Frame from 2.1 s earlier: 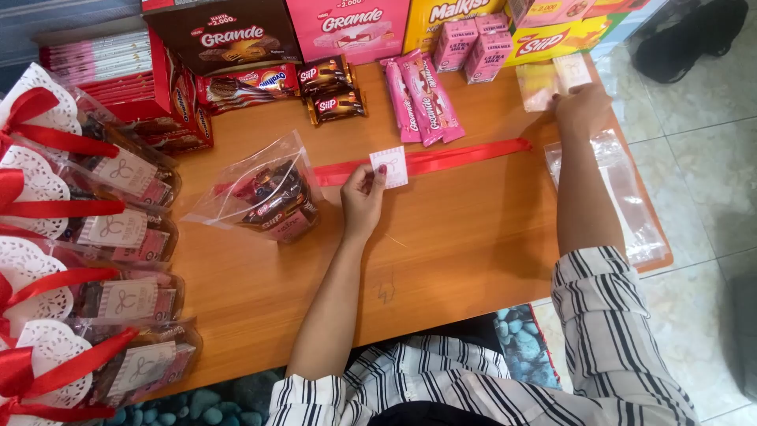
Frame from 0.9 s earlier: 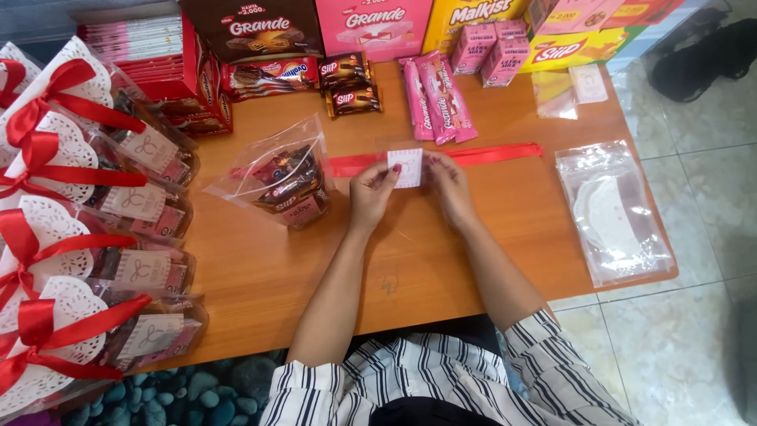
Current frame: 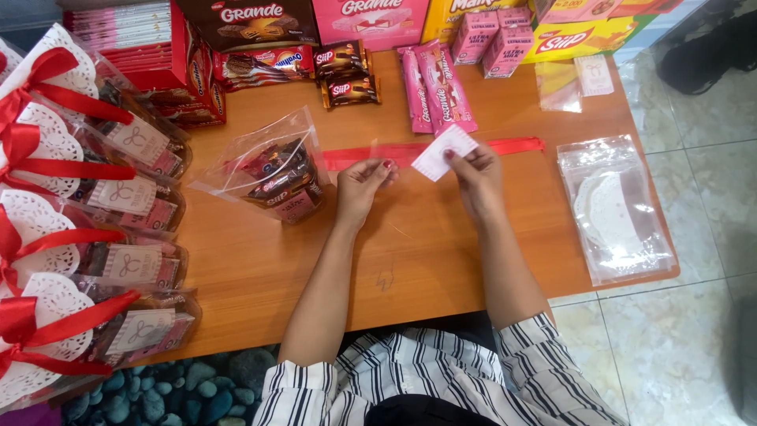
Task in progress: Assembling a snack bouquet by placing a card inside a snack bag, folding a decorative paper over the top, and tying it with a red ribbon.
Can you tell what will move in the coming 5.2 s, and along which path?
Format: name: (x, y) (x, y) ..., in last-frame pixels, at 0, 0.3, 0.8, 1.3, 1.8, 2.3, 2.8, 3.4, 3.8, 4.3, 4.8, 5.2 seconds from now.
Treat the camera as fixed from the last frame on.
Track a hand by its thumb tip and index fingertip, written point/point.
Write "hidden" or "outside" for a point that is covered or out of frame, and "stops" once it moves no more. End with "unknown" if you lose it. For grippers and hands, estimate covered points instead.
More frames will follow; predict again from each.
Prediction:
small pale pink card: (444, 151) (466, 142) (441, 149) (421, 163) (412, 169) (404, 176) stops
small clear plastic sleeve: (384, 160) (392, 162) (396, 163) (400, 165) (406, 167) (403, 173) stops
left hand: (389, 164)/(390, 160) (398, 173)/(399, 167) (402, 177)/(401, 168) (404, 180)/(406, 174) stops
right hand: (444, 153)/(453, 143) (462, 146)/(485, 139) (437, 153)/(462, 140) (431, 155)/(435, 138) (420, 162)/(425, 151) (418, 165)/(418, 161) (412, 169)/(412, 165) stops

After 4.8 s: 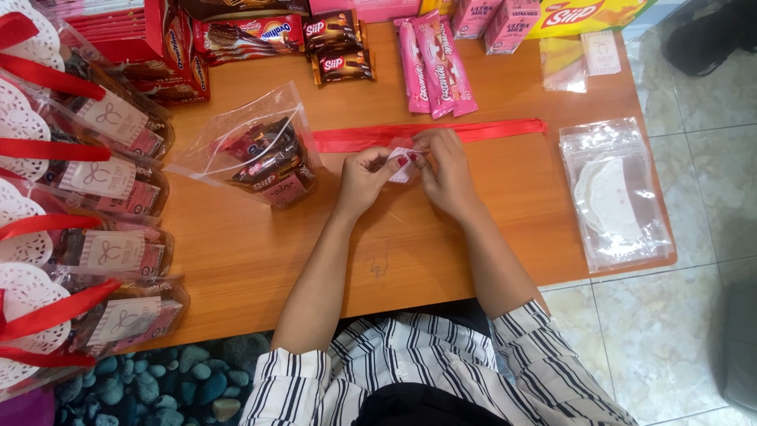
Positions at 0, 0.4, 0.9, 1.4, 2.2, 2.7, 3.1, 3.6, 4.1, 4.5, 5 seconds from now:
small pale pink card: (402, 163) (401, 163) (406, 160) (424, 154) (437, 156) (410, 123) (344, 154) (335, 182) (342, 194) (340, 197) (337, 201)
clear zip bag of snacks: (261, 151) (261, 151) (261, 151) (261, 151) (271, 148) (303, 150) (340, 158) (338, 167) (329, 178) (325, 181) (320, 184)
small clear plastic sleeve: (402, 159) (402, 158) (407, 155) (427, 154) (439, 156) (422, 123) (347, 154) (335, 179) (342, 193) (340, 196) (337, 200)
left hand: (402, 161)/(403, 158) (401, 160)/(403, 156) (402, 157)/(402, 153) (378, 172)/(360, 158) (311, 180)/(221, 174) (333, 184)/(250, 160) (353, 197)/(289, 163) (355, 197)/(287, 166) (355, 204)/(293, 165) stops
right hand: (411, 151)/(414, 150) (411, 154)/(414, 152) (410, 157)/(413, 142) (436, 151)/(439, 146) (440, 156)/(449, 149) (437, 135)/(441, 120) (362, 155)/(330, 150) (343, 170)/(340, 150) (359, 185)/(353, 176) (356, 194)/(353, 186) (356, 188)/(352, 186)

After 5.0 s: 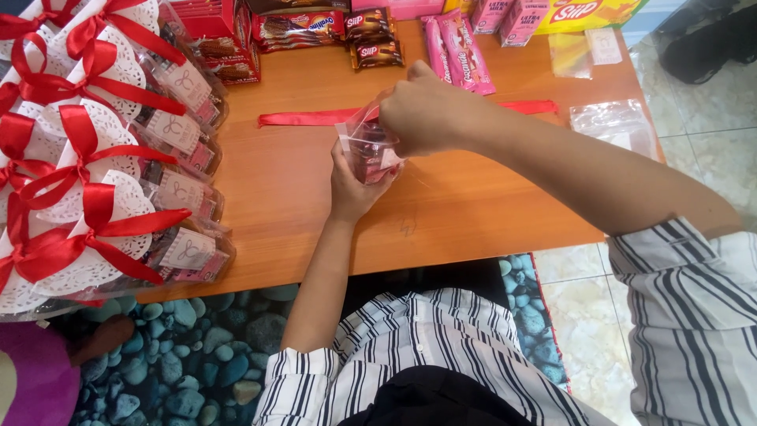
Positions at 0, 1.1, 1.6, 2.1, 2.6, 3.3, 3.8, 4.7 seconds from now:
small pale pink card: (389, 159) (394, 165) (397, 165) (400, 163) (397, 165) (395, 170) (399, 166) (421, 191)
clear zip bag of snacks: (370, 150) (376, 152) (377, 152) (379, 150) (382, 147) (379, 151) (383, 148) (421, 164)
left hand: (396, 172)/(353, 133) (393, 175)/(352, 134) (397, 176)/(356, 134) (394, 174)/(377, 148) (398, 177)/(375, 154) (396, 174)/(380, 144) (393, 172)/(378, 146) (425, 203)/(404, 176)
right hand: (407, 146)/(403, 145) (417, 147)/(413, 150) (423, 146)/(421, 150) (403, 144)/(404, 141) (417, 154)/(418, 136) (415, 149)/(422, 146) (417, 143)/(416, 138) (432, 184)/(461, 121)

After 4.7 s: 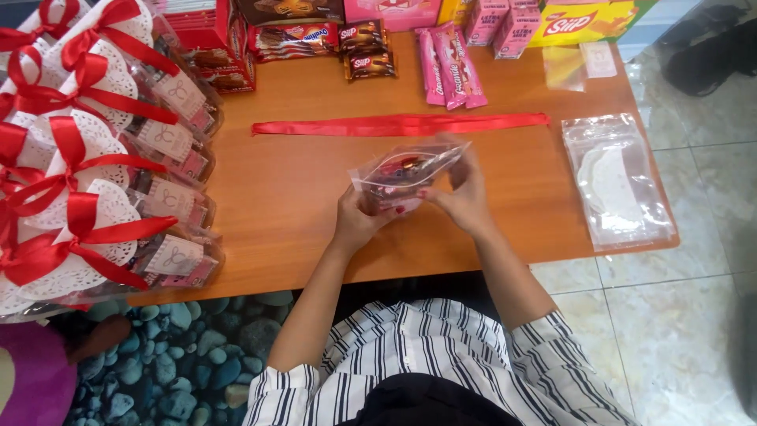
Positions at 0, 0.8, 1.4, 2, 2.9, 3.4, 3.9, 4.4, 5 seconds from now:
clear zip bag of snacks: (402, 178) (387, 187) (385, 190) (384, 184) (400, 182) (404, 184) (402, 189) (404, 195) (405, 187)
left hand: (409, 216)/(389, 188) (399, 216)/(382, 190) (405, 219)/(390, 189) (403, 217)/(391, 195) (398, 221)/(381, 193) (404, 205)/(386, 159) (397, 195)/(390, 174) (394, 186)/(399, 182) (382, 180)/(393, 170)
right hand: (410, 198)/(440, 136) (395, 203)/(399, 186) (398, 214)/(387, 190) (413, 191)/(417, 173) (403, 211)/(415, 170) (401, 203)/(415, 150) (409, 195)/(420, 172) (413, 184)/(419, 175) (469, 163)/(445, 190)

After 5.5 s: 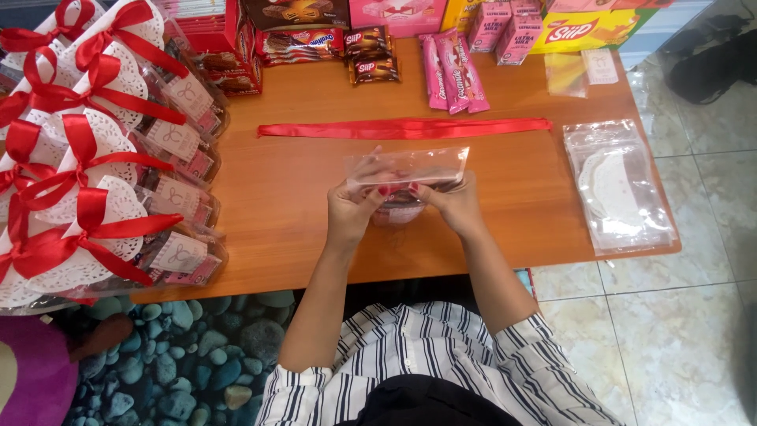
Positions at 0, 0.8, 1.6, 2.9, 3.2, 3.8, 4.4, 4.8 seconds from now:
left hand: (392, 186)/(395, 178) (371, 182)/(372, 183) (380, 180)/(381, 181) (397, 185)/(393, 179) (399, 184)/(394, 180) (403, 188)/(399, 184) stops
right hand: (403, 188)/(410, 181) (407, 179)/(411, 180) (407, 182)/(413, 183) (406, 185)/(411, 184) (405, 182)/(413, 178) (402, 189)/(410, 182) (410, 184)/(418, 181) (423, 182)/(431, 180)

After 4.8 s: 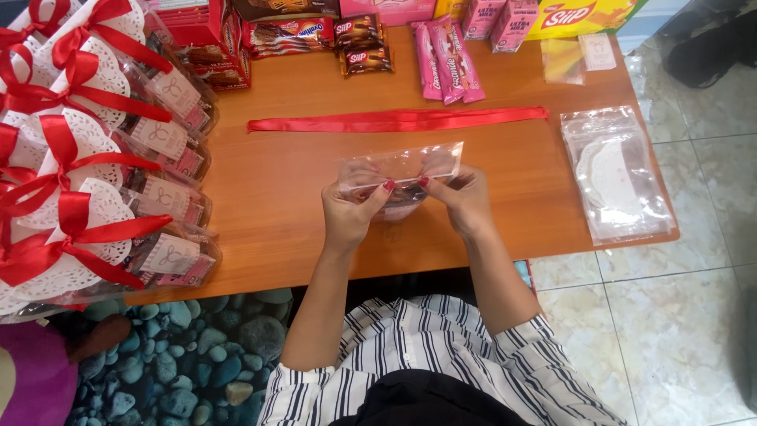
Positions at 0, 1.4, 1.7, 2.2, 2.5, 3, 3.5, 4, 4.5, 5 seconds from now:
left hand: (394, 186)/(389, 182) (396, 183)/(391, 180) (394, 182)/(390, 182) (393, 184)/(390, 182) (391, 181)/(388, 180) (388, 185)/(384, 185) (394, 187)/(388, 184) (396, 185)/(391, 180) (376, 185)/(373, 185) (396, 188)/(391, 179)
right hand: (417, 177)/(426, 175) (437, 172)/(440, 177) (407, 179)/(418, 182) (399, 185)/(409, 176) (401, 184)/(408, 178) (394, 191)/(403, 180) (398, 189)/(407, 179) (417, 179)/(425, 171) (434, 170)/(440, 174) (405, 189)/(410, 179)

